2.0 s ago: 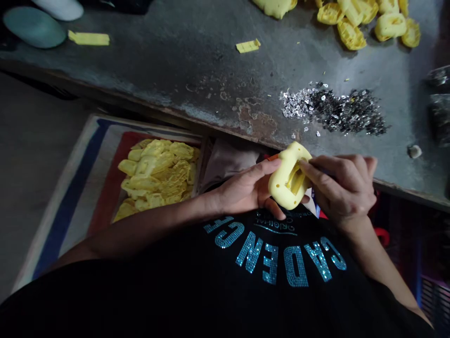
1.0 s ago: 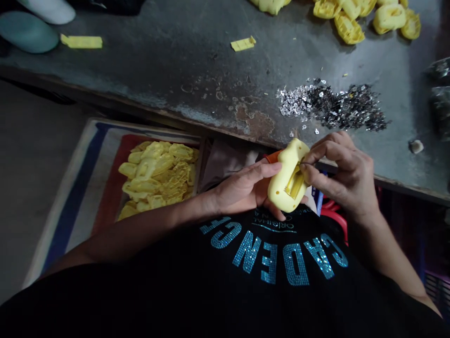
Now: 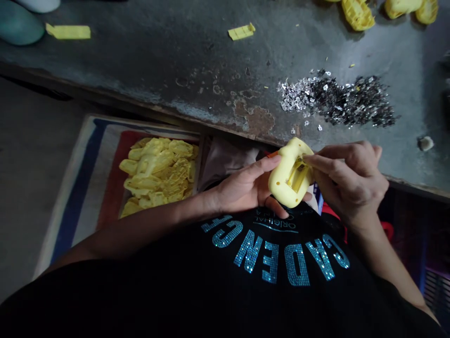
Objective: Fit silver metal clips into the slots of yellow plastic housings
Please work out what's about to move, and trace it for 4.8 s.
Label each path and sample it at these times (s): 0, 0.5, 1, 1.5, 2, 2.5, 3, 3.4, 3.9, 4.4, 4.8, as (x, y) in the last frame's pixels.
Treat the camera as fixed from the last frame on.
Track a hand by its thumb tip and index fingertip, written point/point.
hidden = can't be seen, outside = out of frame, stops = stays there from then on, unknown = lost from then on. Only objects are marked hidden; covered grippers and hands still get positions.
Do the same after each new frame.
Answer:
yellow plastic housing: (291, 173) (291, 176) (290, 177) (291, 176) (293, 177) (293, 178) (291, 176) (292, 177) (293, 182) (297, 179) (299, 170)
small silver metal clip: (302, 160) (304, 160) (305, 161) (307, 161) (308, 164) (305, 163) (305, 161) (306, 163) (307, 165) (308, 168) (310, 161)
left hand: (283, 154)/(309, 162) (285, 162)/(311, 155) (282, 161)/(311, 157) (283, 161)/(311, 157) (284, 164)/(308, 150) (284, 164)/(310, 157) (284, 159)/(309, 160) (286, 161)/(311, 159) (284, 165)/(310, 159) (291, 169)/(311, 159) (294, 159)/(310, 154)
right hand: (311, 166)/(300, 159) (314, 172)/(299, 165) (311, 174)/(296, 167) (320, 169)/(309, 164) (310, 172)/(309, 168) (306, 167)/(311, 171) (312, 163)/(306, 160) (314, 171)/(300, 162) (312, 181)/(301, 172) (309, 170)/(314, 174) (312, 162)/(319, 167)

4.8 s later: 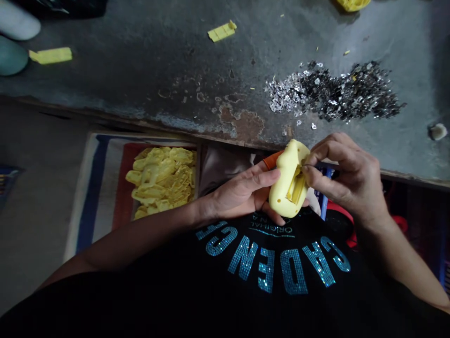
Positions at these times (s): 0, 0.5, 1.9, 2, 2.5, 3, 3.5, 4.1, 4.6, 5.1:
yellow plastic housing: (289, 178) (288, 173) (281, 149) (281, 148) (287, 147) (289, 151) (291, 153) (290, 153) (289, 152) (295, 157)
small silver metal clip: (302, 166) (299, 164) (293, 138) (294, 136) (301, 134) (304, 135) (304, 137) (304, 136) (304, 135) (308, 144)
left hand: (280, 169)/(302, 159) (281, 173)/(293, 148) (264, 137)/(289, 127) (264, 135)/(291, 126) (274, 128)/(299, 131) (277, 129)/(303, 133) (278, 130)/(304, 134) (275, 125)/(309, 138) (274, 131)/(302, 135) (284, 138)/(306, 138)
right hand: (305, 167)/(311, 173) (300, 166)/(307, 168) (293, 145)/(296, 140) (291, 142)/(298, 141) (299, 137)/(311, 139) (300, 137)/(314, 141) (299, 141)/(313, 144) (305, 156)/(297, 142) (312, 151)/(302, 131) (311, 148)/(318, 153)

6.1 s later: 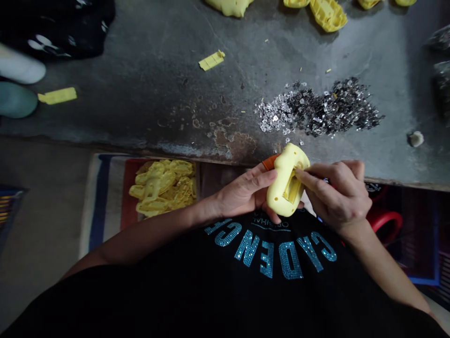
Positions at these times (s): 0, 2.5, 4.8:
left hand: (277, 170)/(295, 160) (100, 224)/(124, 206) (183, 137)/(204, 97)
right hand: (304, 180)/(294, 170) (258, 168)/(262, 154) unknown

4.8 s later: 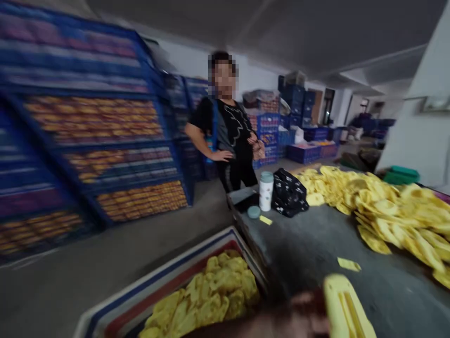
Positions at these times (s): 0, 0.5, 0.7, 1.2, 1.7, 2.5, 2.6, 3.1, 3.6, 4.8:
yellow plastic housing: (347, 310) outside outside outside outside outside outside outside outside outside

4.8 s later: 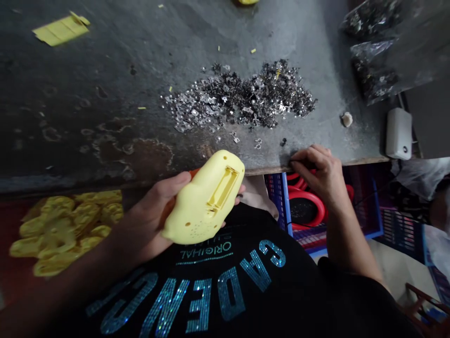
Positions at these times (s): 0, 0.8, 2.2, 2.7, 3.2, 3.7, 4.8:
yellow plastic housing: (205, 198) (213, 200) (208, 223) (204, 226) (198, 235) (207, 227) hidden
small silver metal clip: (290, 161) (289, 151) (227, 186) (220, 187) (217, 194) hidden hidden
left hand: (189, 173)/(226, 174) (198, 176)/(233, 177) (182, 198)/(232, 178) (171, 201)/(232, 177) (166, 212)/(230, 182) (189, 241)/(215, 177) unknown
right hand: (294, 160)/(293, 161) (288, 155)/(290, 154) (242, 190)/(219, 193) (238, 190)/(211, 193) (233, 190)/(207, 202) (225, 197)/(219, 186) (232, 158)/(232, 157)

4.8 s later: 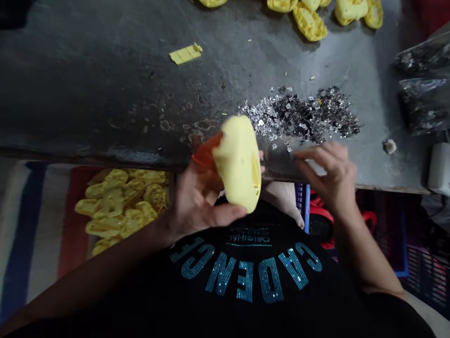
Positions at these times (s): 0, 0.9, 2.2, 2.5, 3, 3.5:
yellow plastic housing: hidden (256, 197) (262, 197) (277, 203) (282, 198) (244, 180)
right hand: (289, 164)/(287, 163) (280, 187)/(278, 188) (283, 189)/(280, 172) (282, 198)/(285, 167) (295, 186)/(301, 164) (289, 148)/(288, 153)

